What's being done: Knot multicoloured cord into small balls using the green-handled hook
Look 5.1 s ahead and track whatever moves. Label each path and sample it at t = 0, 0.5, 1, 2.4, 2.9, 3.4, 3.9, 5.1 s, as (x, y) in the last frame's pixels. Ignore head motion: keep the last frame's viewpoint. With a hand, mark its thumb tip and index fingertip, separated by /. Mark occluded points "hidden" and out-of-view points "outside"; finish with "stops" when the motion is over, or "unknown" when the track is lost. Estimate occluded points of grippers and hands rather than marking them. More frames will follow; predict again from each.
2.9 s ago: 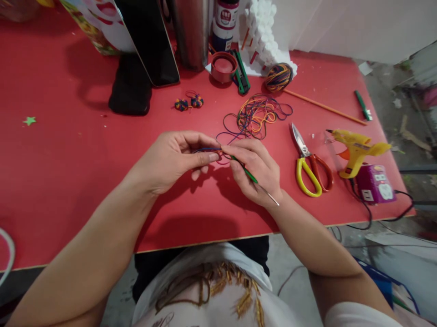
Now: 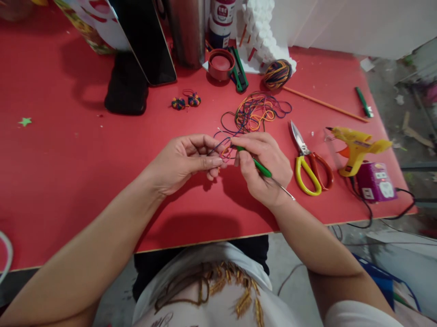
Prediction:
green-handled crochet hook: (260, 167) (253, 170) (250, 171) (247, 179) (243, 182) (242, 183) (249, 178) (245, 182)
multicoloured cord: (226, 150) (220, 151) (220, 152) (217, 152) (213, 153) (216, 151) (217, 152) (214, 153)
left hand: (231, 163)/(222, 153) (231, 156)/(221, 151) (219, 155)/(221, 155) (220, 144)/(217, 141) (219, 149)/(204, 152) (219, 157)/(206, 157) (218, 153)/(209, 149) (219, 149)/(207, 152)
right hand: (241, 153)/(227, 144) (234, 158)/(221, 149) (232, 159)/(220, 150) (231, 166)/(219, 154) (227, 170)/(217, 158) (227, 171)/(216, 158) (233, 165)/(221, 153) (227, 171)/(217, 159)

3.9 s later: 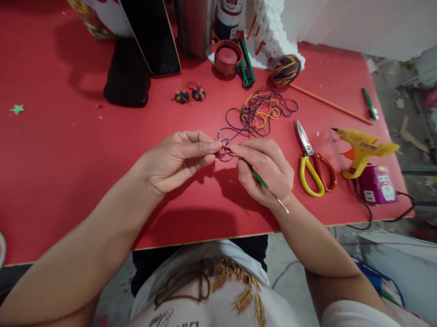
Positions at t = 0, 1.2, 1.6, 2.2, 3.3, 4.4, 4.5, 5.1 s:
green-handled crochet hook: (257, 177) (253, 182) (254, 181) (252, 185) (262, 174) (265, 170) (265, 169) (261, 169)
multicoloured cord: (225, 149) (221, 150) (222, 150) (222, 150) (232, 141) (236, 141) (236, 140) (232, 134)
left hand: (225, 150)/(216, 146) (227, 146)/(214, 149) (224, 137)/(216, 149) (225, 167)/(218, 154) (222, 135)/(228, 139) (233, 141)/(235, 122) (233, 141)/(234, 121) (219, 139)/(224, 119)
right hand: (240, 163)/(230, 150) (234, 169)/(225, 156) (235, 167)/(226, 155) (234, 169)/(225, 156) (248, 161)/(237, 140) (246, 155)/(240, 140) (244, 156)/(240, 140) (247, 162)/(239, 141)

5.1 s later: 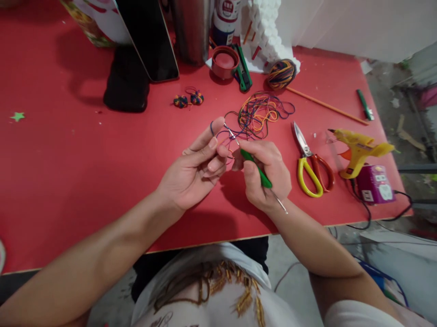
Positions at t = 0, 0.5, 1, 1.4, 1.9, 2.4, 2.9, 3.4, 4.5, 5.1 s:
green-handled crochet hook: (259, 172) (263, 173) (270, 170) (281, 166) (273, 155) (254, 147) (256, 147) (264, 156) (259, 182) (269, 175)
multicoloured cord: (230, 138) (222, 136) (217, 141) (220, 150) (228, 153) (232, 148) (232, 147) (234, 160) (236, 140) (231, 148)
left hand: (217, 143)/(222, 123) (210, 140)/(217, 118) (201, 143)/(213, 116) (203, 146)/(217, 120) (227, 158)/(237, 143) (231, 155)/(237, 141) (229, 153)/(235, 139) (237, 162)/(242, 149) (229, 149)/(229, 125) (228, 149)/(234, 133)
right hand: (244, 165)/(236, 145) (248, 166)/(238, 148) (253, 168)/(243, 153) (267, 167)/(251, 157) (273, 150)/(255, 150) (260, 134)/(244, 141) (260, 135)/(247, 140) (262, 143)/(253, 154) (243, 169)/(235, 155) (251, 162)/(238, 157)

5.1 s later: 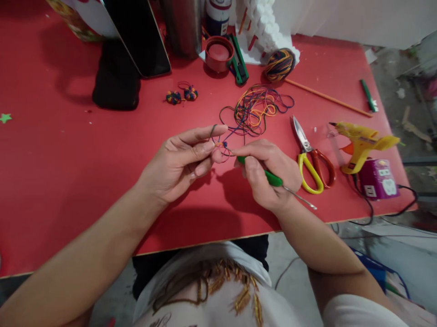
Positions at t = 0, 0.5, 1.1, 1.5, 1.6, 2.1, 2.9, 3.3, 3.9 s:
green-handled crochet hook: (265, 174) (275, 156) (266, 155) (273, 158) (273, 158) (267, 160) (262, 157) (262, 152) (258, 160)
multicoloured cord: (225, 145) (225, 155) (227, 157) (225, 159) (224, 158) (225, 155) (220, 148) (225, 143) (225, 153)
left hand: (221, 147)/(228, 130) (220, 155)/(231, 142) (229, 160)/(235, 139) (227, 153)/(229, 135) (228, 154)/(224, 142) (228, 156)/(230, 116) (222, 149)/(213, 102) (231, 150)/(206, 98) (229, 160)/(221, 106)
right hand: (246, 160)/(231, 155) (262, 145)/(250, 152) (263, 140)/(250, 152) (260, 147)/(246, 155) (258, 148)/(243, 155) (250, 161)/(237, 153) (243, 158)/(235, 149) (245, 149)/(235, 140) (232, 154)/(224, 149)

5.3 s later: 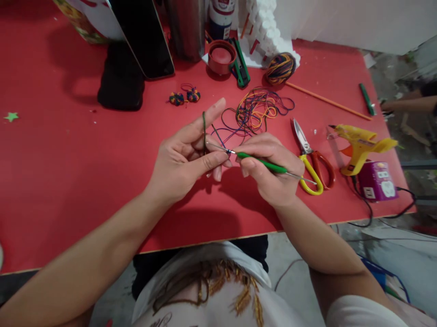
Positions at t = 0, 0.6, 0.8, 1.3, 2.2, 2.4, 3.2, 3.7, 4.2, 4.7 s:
green-handled crochet hook: (264, 163) (257, 161) (258, 162) (254, 159) (253, 156) stops
left hand: (230, 161)/(225, 103) (240, 168)/(236, 101) (236, 161)/(230, 95) (235, 159)/(227, 108) (231, 148)/(217, 108) (231, 149)/(220, 113) (226, 147)/(199, 91) (229, 153)/(201, 88) (228, 153)/(210, 97) (225, 152)/(212, 110)
right hand: (238, 162)/(233, 153) (230, 164)/(229, 153) (231, 163)/(231, 157) (231, 159)/(231, 152) (233, 157)/(230, 146) (231, 157)/(226, 149) (235, 158)/(229, 142) (224, 161)/(225, 144) (226, 163)/(227, 141) (223, 165)/(226, 142)

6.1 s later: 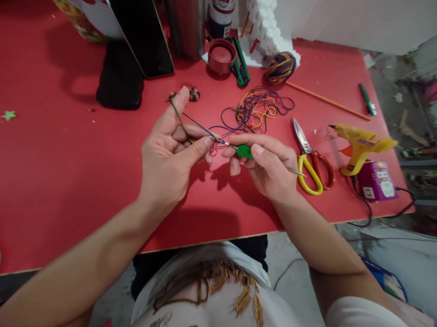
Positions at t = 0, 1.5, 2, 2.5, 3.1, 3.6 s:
green-handled crochet hook: (254, 154) (267, 164) (269, 164) (267, 163) (266, 165) (260, 176)
multicoloured cord: (216, 141) (231, 152) (231, 149) (233, 151) (231, 147) (230, 148)
left hand: (216, 139)/(190, 88) (232, 173)/(230, 122) (229, 150)/(208, 79) (232, 159)/(201, 88) (226, 148)/(193, 84) (230, 151)/(200, 95)
right hand: (251, 148)/(232, 140) (234, 156)/(239, 151) (236, 158)/(239, 149) (234, 159)/(241, 152) (234, 157)/(242, 154) (234, 160)/(233, 163)

